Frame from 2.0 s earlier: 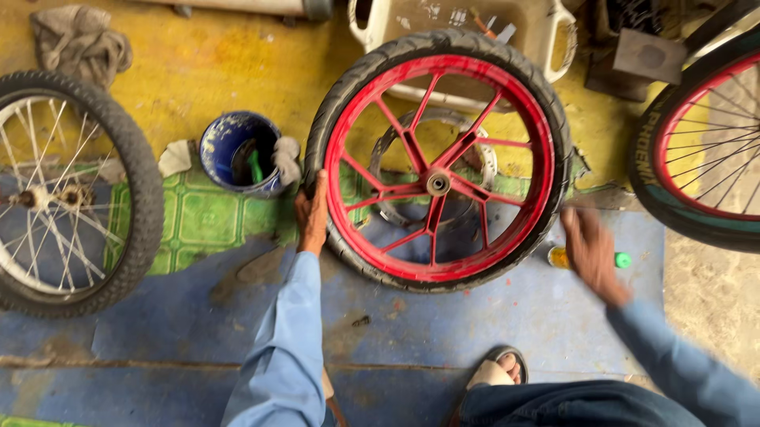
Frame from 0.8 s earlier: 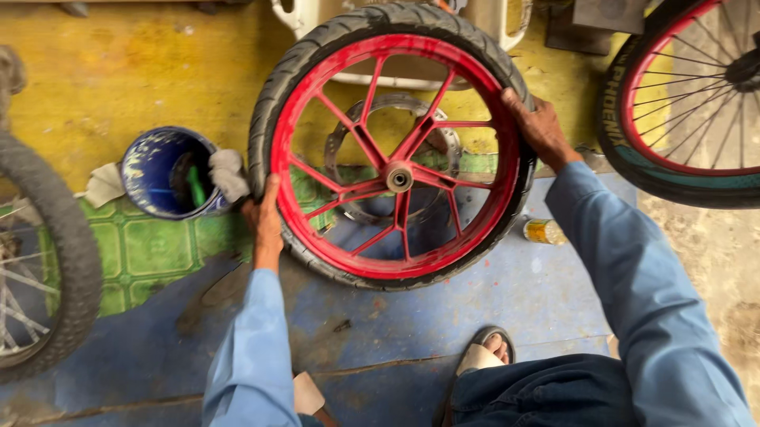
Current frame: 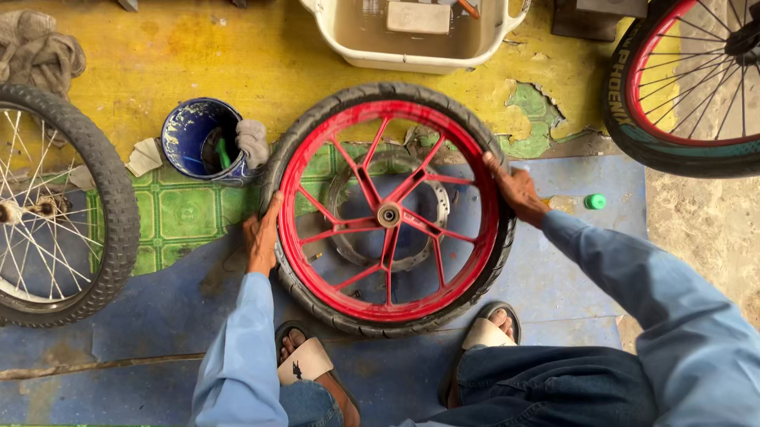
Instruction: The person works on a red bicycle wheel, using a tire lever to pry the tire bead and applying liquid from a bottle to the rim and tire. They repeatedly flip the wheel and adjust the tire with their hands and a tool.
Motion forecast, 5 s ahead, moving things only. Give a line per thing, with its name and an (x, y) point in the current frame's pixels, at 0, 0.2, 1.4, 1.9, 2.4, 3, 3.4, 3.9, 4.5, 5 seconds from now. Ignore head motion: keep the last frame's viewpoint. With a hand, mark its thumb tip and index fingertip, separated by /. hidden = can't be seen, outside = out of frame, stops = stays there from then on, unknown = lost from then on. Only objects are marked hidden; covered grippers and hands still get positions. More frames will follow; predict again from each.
red wheel with black tire: (388, 211) (387, 215) (388, 219) (389, 222) (402, 212) (400, 194) (406, 195) (404, 194) (396, 204) (393, 201)
left hand: (277, 194)/(277, 206) (281, 201)/(276, 214) (277, 219)/(270, 236) (281, 222)/(275, 240) (289, 201)/(284, 228) (260, 187)/(248, 204) (285, 208)/(278, 220) (298, 223)/(295, 244) (130, 250)/(119, 265) (141, 338)/(138, 343)
right hand: (488, 158)/(493, 184) (477, 157)/(487, 188) (516, 171)/(507, 199) (518, 176)/(510, 195) (520, 159)/(520, 172) (451, 206)/(439, 194) (472, 277)/(456, 250) (461, 255)/(454, 233) (466, 208)/(466, 196) (500, 205)/(496, 191)

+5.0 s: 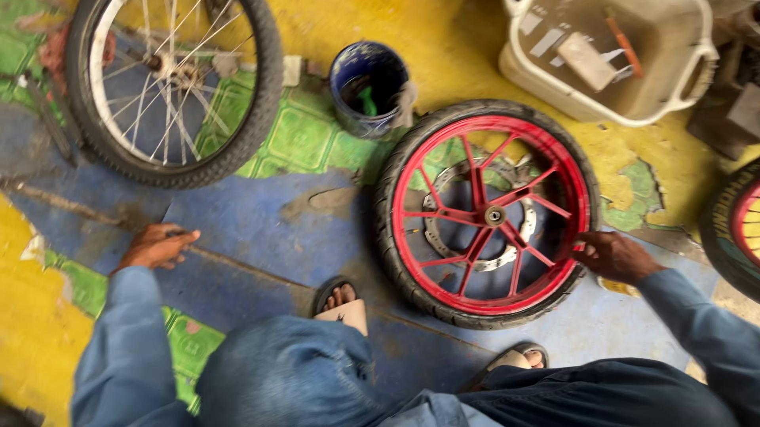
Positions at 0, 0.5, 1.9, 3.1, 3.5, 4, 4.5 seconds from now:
red wheel with black tire: (490, 215) (490, 215) (490, 215) (490, 215) (467, 204) stops
metal tire lever: (50, 119) (50, 119) (367, 203) (577, 317) (563, 313) (554, 319) (557, 321)
metal tire lever: (68, 116) (68, 116) (359, 195) (341, 210) stops
left hand: (204, 231)/(193, 233) (95, 166)/(73, 170) (348, 236)/(343, 235) (486, 280)/(488, 243) (527, 310)/(528, 260) stops
right hand: (574, 258)/(572, 244) (549, 239)/(551, 221) (347, 217)/(353, 218) (585, 330)/(580, 312) (581, 330)/(575, 308) (579, 338)/(567, 308) (563, 334)/(563, 308)

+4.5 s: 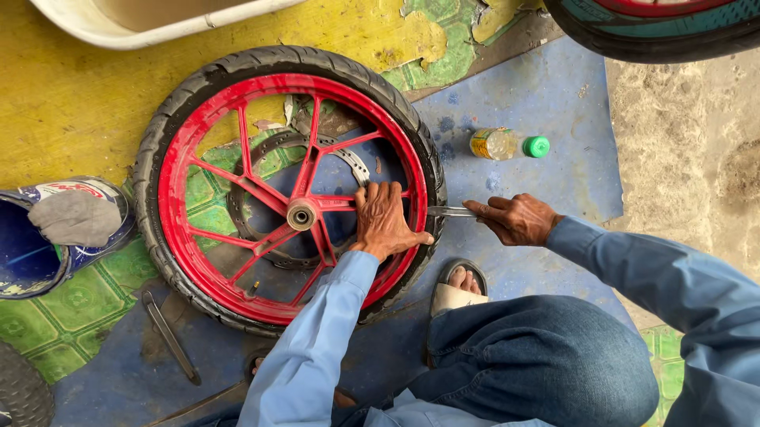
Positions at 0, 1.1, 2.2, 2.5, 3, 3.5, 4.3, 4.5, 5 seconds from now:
metal tire lever: (473, 212) (467, 210) (443, 209) (441, 208) (442, 207) (441, 208) (456, 208) (463, 207) (473, 207)
left hand: (429, 241)/(397, 195) (426, 241)/(395, 197) (408, 222)/(383, 191) (411, 221)/(387, 187) (422, 224)/(417, 202) (411, 190)/(417, 182) (430, 234)/(395, 182) (434, 235)/(399, 182) (438, 233)/(402, 185)
right hand: (484, 223)/(466, 200) (475, 218)/(459, 198) (464, 218)/(450, 197) (465, 217)/(449, 197) (463, 217)/(448, 196) (463, 218)/(448, 197) (465, 219)/(457, 202) (472, 218)/(460, 198) (480, 213)/(464, 193)

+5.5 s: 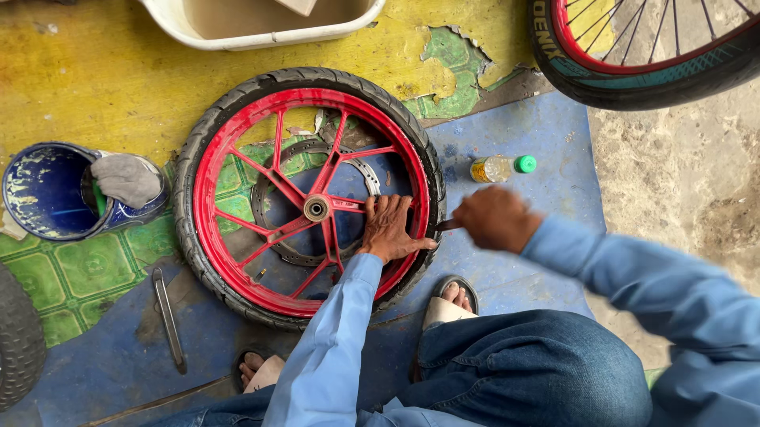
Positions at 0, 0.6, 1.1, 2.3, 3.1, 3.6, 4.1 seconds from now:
metal tire lever: (461, 222) (499, 235) (489, 228) (490, 225) (509, 240) stops
left hand: (436, 250)/(408, 204) (438, 249)/(410, 202) (437, 250)/(411, 201) (433, 244)/(406, 209) (435, 243)/(407, 201) (400, 322)/(373, 278) (375, 326)/(368, 276)
right hand: (466, 225)/(461, 221) (505, 242)/(513, 244) (492, 237)/(501, 236) (484, 229)/(471, 215) (515, 250)/(517, 240) (440, 269)/(401, 241) (439, 259)/(406, 241)

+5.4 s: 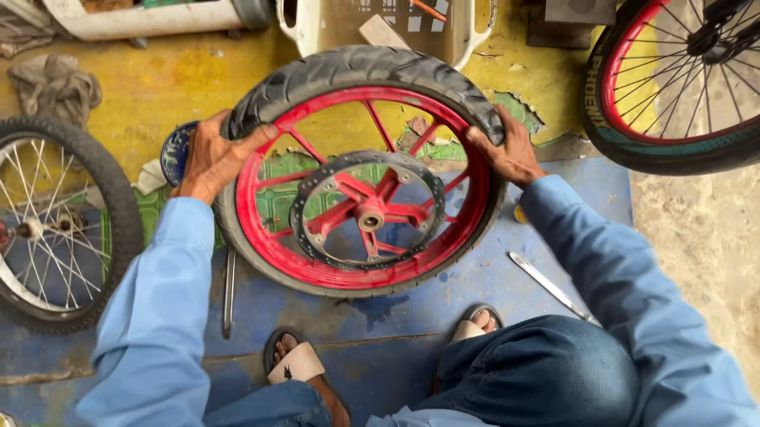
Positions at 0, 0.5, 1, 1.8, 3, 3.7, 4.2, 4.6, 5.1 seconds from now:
red wheel with black tire: (362, 178) (383, 197) (388, 171) (383, 166) stops
plastic bottle with green cap: (521, 213) (521, 213) (521, 213) (539, 196) (510, 123) (505, 123) (439, 74) (376, 71) (298, 114)
left hand: (271, 134)/(251, 122) (312, 126)/(298, 129) (320, 99)/(302, 110) (377, 152)/(342, 99) (407, 191)/(386, 123) (407, 190)/(386, 123) (412, 192)/(388, 122) (416, 192)/(392, 122) (384, 184)/(370, 144)
right hand: (470, 134)/(496, 104) (477, 144)/(505, 130) (470, 119)/(489, 121) (520, 208)/(549, 192) (527, 153)/(543, 132) (527, 154)/(542, 132) (468, 108)/(487, 77) (422, 100)/(433, 70) (349, 137)/(343, 88)

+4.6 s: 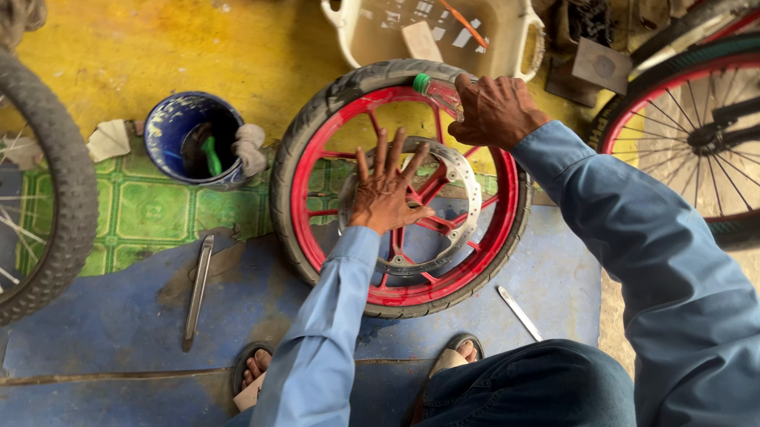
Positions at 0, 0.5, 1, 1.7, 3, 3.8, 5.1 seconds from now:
plastic bottle with green cap: (449, 98) (359, 121) (322, 188) (330, 172) (492, 129) (337, 195) (537, 266)
left hand: (431, 218)/(425, 143) (400, 204)/(399, 162) (285, 190)/(278, 182) (278, 191)/(278, 181) (281, 188)/(276, 185) (274, 191)/(273, 183) (295, 192)/(272, 185)
right hand: (460, 128)/(476, 100) (376, 149)/(381, 94) (345, 202)/(353, 181) (346, 188)/(360, 164) (482, 139)/(504, 128) (346, 217)/(354, 182) (540, 285)/(553, 269)

